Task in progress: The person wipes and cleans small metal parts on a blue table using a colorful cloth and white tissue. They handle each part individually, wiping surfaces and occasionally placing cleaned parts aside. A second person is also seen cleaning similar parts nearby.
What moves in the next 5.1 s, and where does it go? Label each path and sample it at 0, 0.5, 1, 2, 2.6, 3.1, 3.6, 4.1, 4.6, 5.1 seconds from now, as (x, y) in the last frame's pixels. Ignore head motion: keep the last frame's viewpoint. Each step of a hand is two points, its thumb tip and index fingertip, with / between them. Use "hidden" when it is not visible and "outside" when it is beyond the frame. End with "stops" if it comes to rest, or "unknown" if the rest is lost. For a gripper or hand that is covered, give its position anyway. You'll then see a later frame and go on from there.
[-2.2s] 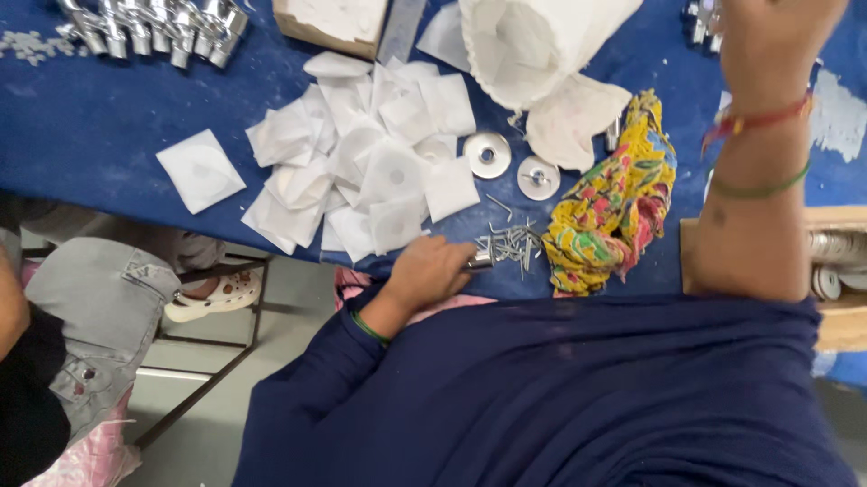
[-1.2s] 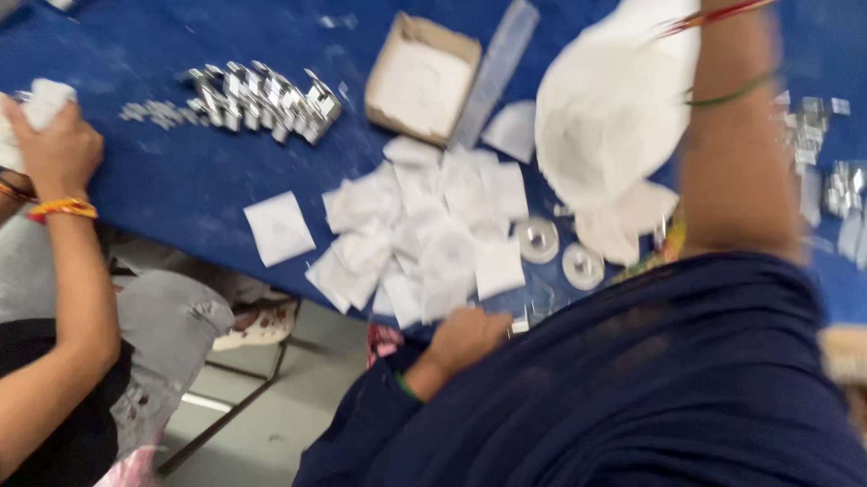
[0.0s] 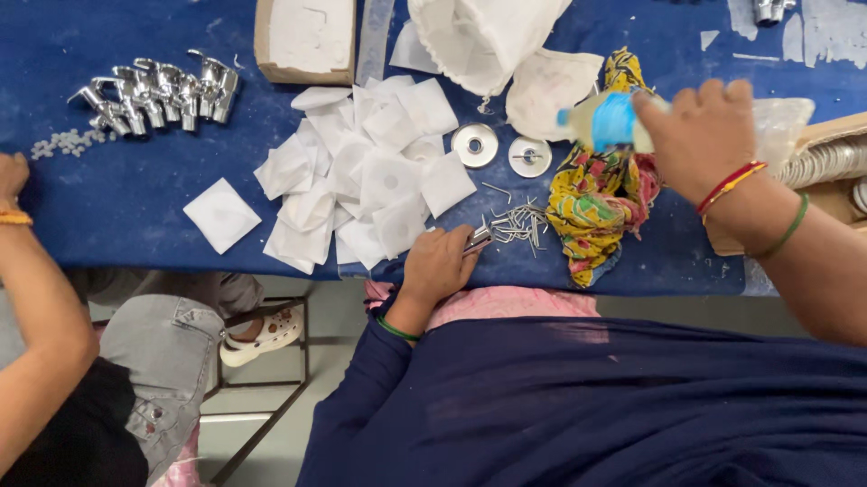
plastic bottle with blue label: (616, 122) (683, 103) (735, 41) (738, 55) stops
small stained white cloth: (547, 92) (547, 92) (547, 92) (542, 98) (514, 107) (546, 50) (413, 4) outside (560, 68) (621, 146)
chrome angle valve: (477, 239) (474, 246) (469, 248) (472, 249) (471, 244) (472, 239) (480, 239) (483, 236) (470, 236) (464, 179)
left hand: (478, 251)/(470, 236) (475, 256)/(467, 236) (470, 259)/(462, 240) (472, 262)/(466, 241) (473, 258)/(466, 236) (471, 255)/(465, 232) (480, 253)/(467, 246) (482, 250)/(469, 239) (470, 249)/(460, 234) (470, 202)/(474, 184)
right hand: (663, 128)/(645, 103) (685, 163)/(733, 108) (703, 46)/(785, 41) (564, 89)/(587, 96) (513, 96)/(520, 102) (616, 6)/(605, 18) outside outside (568, 66)/(541, 41) (577, 151)/(560, 120)

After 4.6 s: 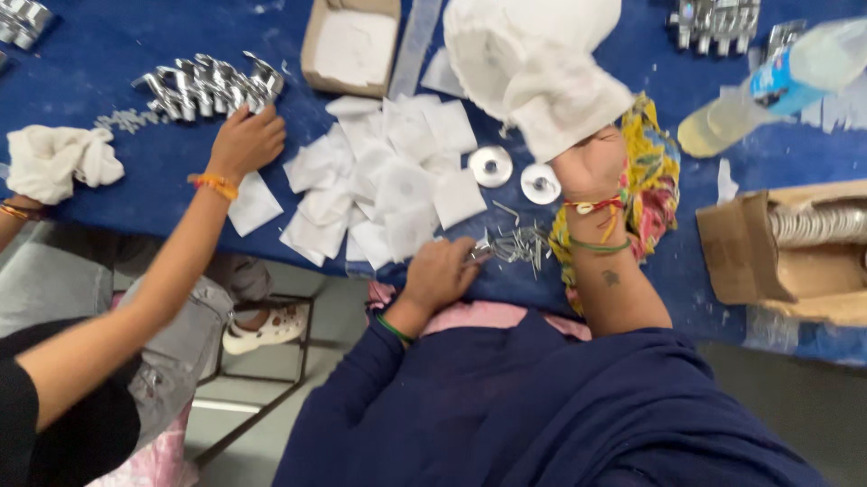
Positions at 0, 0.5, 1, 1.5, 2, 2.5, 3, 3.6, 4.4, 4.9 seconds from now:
small stained white cloth: (566, 101) (594, 176) (574, 193) (575, 205) (577, 202) (578, 202) (574, 206) (576, 201) (578, 202) (578, 194)
chrome angle valve: (478, 252) (478, 195) (520, 194) (521, 184) (536, 195) (537, 202) (538, 205) (528, 207) (516, 196) (534, 185)
left hand: (477, 264)/(469, 248) (480, 217)/(487, 202) (514, 213)/(518, 188) (508, 202)/(512, 176) (528, 220)/(520, 181) (531, 227)/(524, 187) (535, 230)/(530, 192) (521, 227)/(519, 193) (492, 213)/(517, 210) (526, 218)/(518, 175)
right hand: (590, 103)/(567, 77) (588, 182)/(576, 152) (558, 208)/(562, 182) (565, 209)/(557, 191) (563, 202)/(548, 191) (544, 206)/(545, 196) (540, 220)/(548, 205) (541, 205)/(541, 195) (570, 204)/(558, 191) (553, 200)/(554, 188)

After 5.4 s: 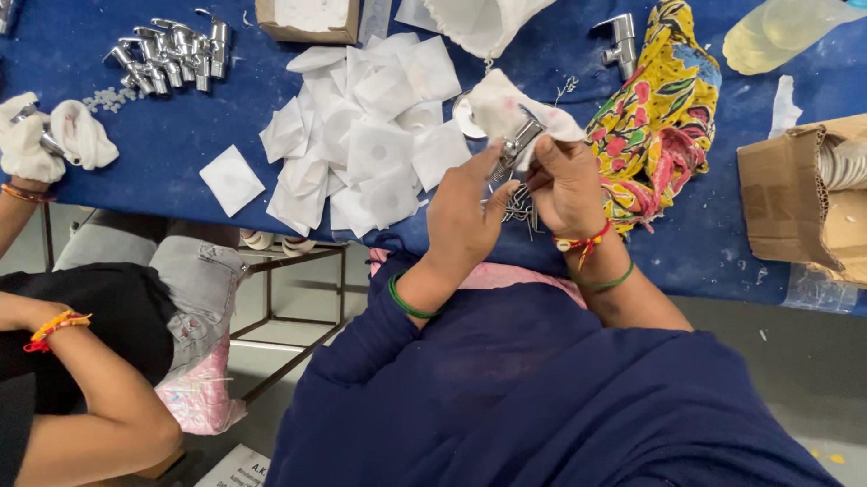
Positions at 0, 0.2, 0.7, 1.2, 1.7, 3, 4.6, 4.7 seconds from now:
small stained white cloth: (512, 108) (515, 117) (511, 121) (524, 135) (573, 140) (506, 144) (645, 9) (645, 9)
chrome angle valve: (518, 142) (506, 154) (492, 146) (497, 146) (502, 155) (458, 143) (467, 191) (469, 198)
left hand: (505, 183)/(496, 142) (506, 169)/(494, 147) (503, 177)/(490, 169) (503, 177)/(490, 160) (487, 176)/(482, 153) (474, 173)/(471, 160) (450, 199)/(463, 185) (450, 199)/(458, 191)
right hand: (539, 134)/(530, 113) (535, 135)/(530, 118) (509, 153)/(504, 137) (515, 161)/(512, 147) (543, 157)/(537, 142) (493, 162)/(488, 151) unknown

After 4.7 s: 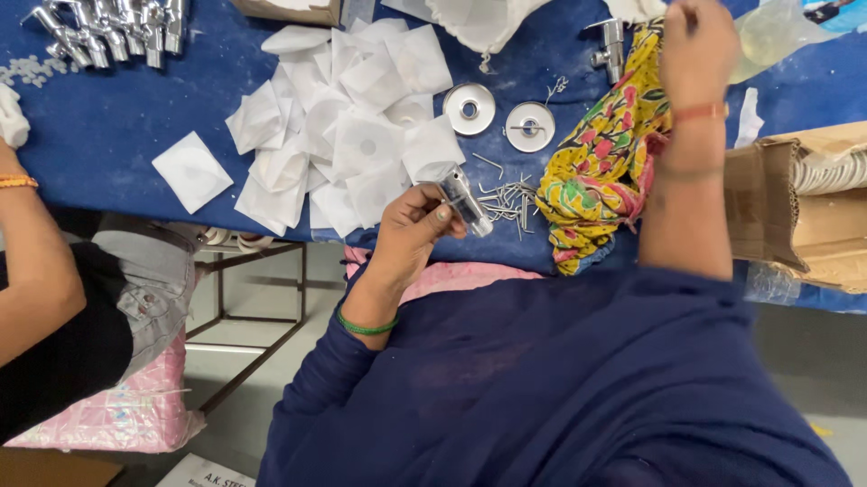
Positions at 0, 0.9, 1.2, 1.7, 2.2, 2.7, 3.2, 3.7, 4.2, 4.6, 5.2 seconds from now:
chrome angle valve: (465, 203) (533, 159) (595, 202) (587, 207) (563, 149) (532, 198) (529, 190) (522, 180) (518, 196) (504, 192) (548, 229)
yellow floral cloth: (606, 160) (642, 171) (692, 172) (678, 150) (684, 163) (659, 141) (651, 145) (646, 149) (638, 142) (643, 165) (653, 152)
left hand: (446, 205)/(452, 196) (517, 181)/(521, 163) (600, 214)/(591, 205) (580, 211)/(581, 194) (549, 167)/(550, 148) (538, 197)/(539, 179) (509, 184)/(569, 178) (498, 180)/(540, 156) (497, 165)/(551, 162) (460, 152)/(552, 159) (566, 257)/(585, 230)
right hand: outside (708, 170)/(713, 194) (628, 201)/(656, 155) (621, 186)/(612, 153) (698, 173)/(670, 163) (538, 196)/(559, 170) (553, 190)/(548, 183) (535, 207)/(543, 198) (536, 210)/(541, 224) (630, 179)/(626, 139) (576, 224)/(550, 203)

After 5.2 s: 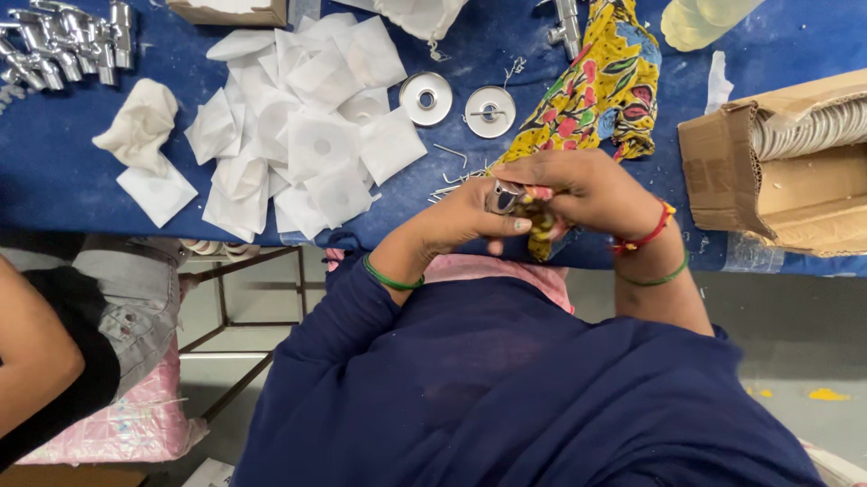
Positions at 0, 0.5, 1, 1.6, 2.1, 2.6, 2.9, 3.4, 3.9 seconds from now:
chrome angle valve: (505, 199) (525, 221) (498, 194) (443, 170) (452, 178) (475, 167) (462, 168) (493, 212) (508, 164)
left hand: (524, 227)/(544, 199) (528, 241)/(529, 200) (525, 211)/(526, 179) (417, 125)/(456, 94) (459, 172)/(477, 116) (500, 166)/(503, 135) (491, 169)/(494, 142) (517, 242)/(540, 206) (494, 162)/(513, 153)
right hand: (533, 192)/(505, 171) (500, 136)/(479, 108) (577, 93)/(577, 61) (494, 219)/(473, 174) (456, 195)/(453, 161) (501, 167)/(516, 141) (498, 178)/(492, 147) (498, 173)/(477, 169) (506, 177)/(503, 169)

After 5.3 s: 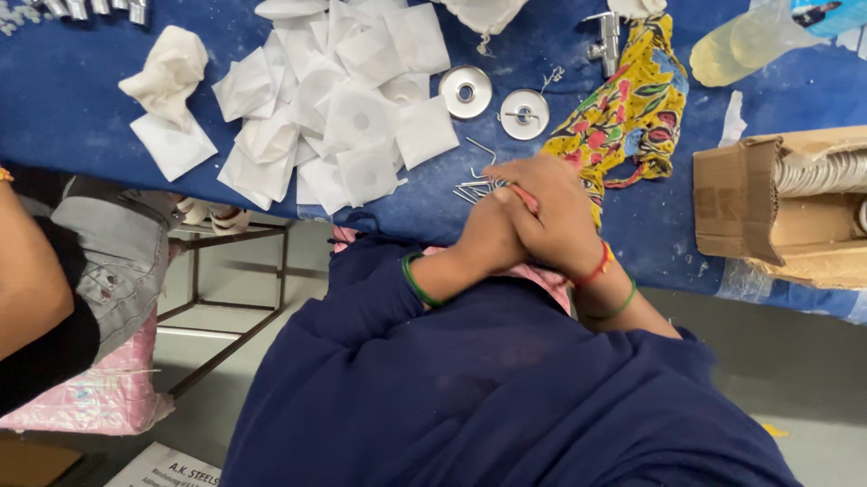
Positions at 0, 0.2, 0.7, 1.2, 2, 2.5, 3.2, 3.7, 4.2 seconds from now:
chrome angle valve: hidden (535, 228) (489, 196) (441, 158) (484, 166) (508, 167) (459, 156) (466, 182) (467, 199)
yellow floral cloth: (623, 119) (623, 112) (606, 118) (601, 132) (609, 116) (613, 118) (593, 139) (602, 135) (602, 130)
left hand: (547, 233)/(543, 210) (526, 237)/(541, 211) (513, 176)/(532, 179) (410, 128)/(482, 128) (450, 146)/(498, 127) (492, 158)/(515, 133) (390, 126)/(457, 103) (408, 141)/(481, 174) (412, 132)/(468, 189)
right hand: (503, 192)/(498, 165) (512, 156)/(498, 142) (602, 102)/(573, 101) (473, 231)/(457, 204) (485, 189)/(489, 176) (498, 185)/(509, 161) (562, 187)/(547, 182) (467, 208)/(484, 192) (469, 232)/(482, 217)

